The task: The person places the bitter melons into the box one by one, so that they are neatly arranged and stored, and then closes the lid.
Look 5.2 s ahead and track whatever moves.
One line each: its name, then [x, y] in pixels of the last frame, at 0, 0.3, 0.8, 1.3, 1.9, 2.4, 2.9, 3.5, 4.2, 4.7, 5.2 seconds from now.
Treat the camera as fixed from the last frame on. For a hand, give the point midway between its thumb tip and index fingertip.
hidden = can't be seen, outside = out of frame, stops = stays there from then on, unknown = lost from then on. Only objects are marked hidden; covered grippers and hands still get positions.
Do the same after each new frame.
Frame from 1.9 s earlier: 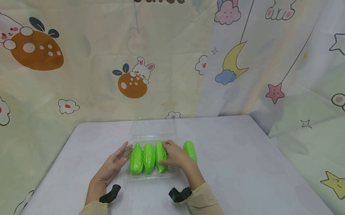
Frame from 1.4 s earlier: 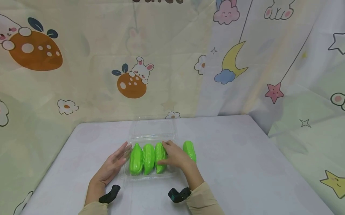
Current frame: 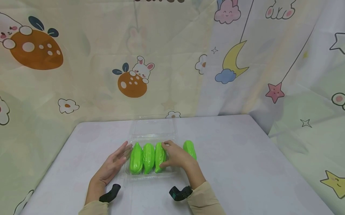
right hand: [161, 156] [161, 156] [161, 155] [160, 154] [163, 147] [176, 140] [189, 140] [194, 146] [192, 151] stops

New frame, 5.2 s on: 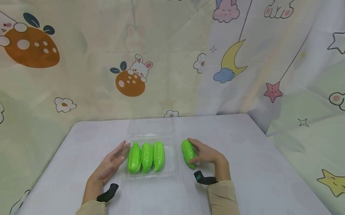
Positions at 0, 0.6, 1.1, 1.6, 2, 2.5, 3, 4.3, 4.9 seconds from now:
green bitter melon: [189, 154] [190, 153] [192, 154] [193, 154] [194, 153] [193, 153] [193, 152] [191, 146] [188, 145]
right hand: [189, 151] [190, 150] [192, 151] [195, 151] [195, 151] [195, 151] [195, 150] [193, 145] [190, 144]

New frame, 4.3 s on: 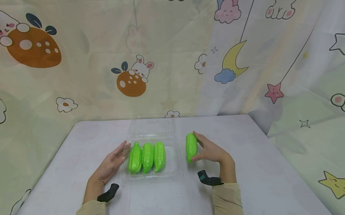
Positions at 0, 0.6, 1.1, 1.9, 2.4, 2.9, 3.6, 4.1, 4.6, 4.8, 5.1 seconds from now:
green bitter melon: [191, 147] [188, 146] [184, 145] [177, 147] [173, 149] [172, 150] [171, 151] [170, 152] stops
right hand: [194, 146] [191, 144] [186, 144] unknown

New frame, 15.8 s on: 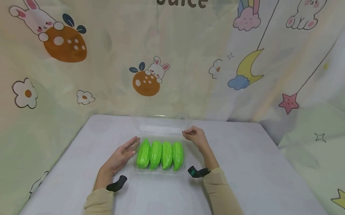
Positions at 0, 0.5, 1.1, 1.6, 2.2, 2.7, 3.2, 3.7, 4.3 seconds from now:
clear plastic box with hinged lid: [161, 145] [161, 148] [159, 152] [159, 156] stops
left hand: [136, 146] [137, 145] [131, 136] [136, 140] [136, 141] [133, 149] [132, 158] stops
right hand: [185, 135] [186, 138] [188, 142] [187, 143] [186, 145] [186, 149] [186, 156] stops

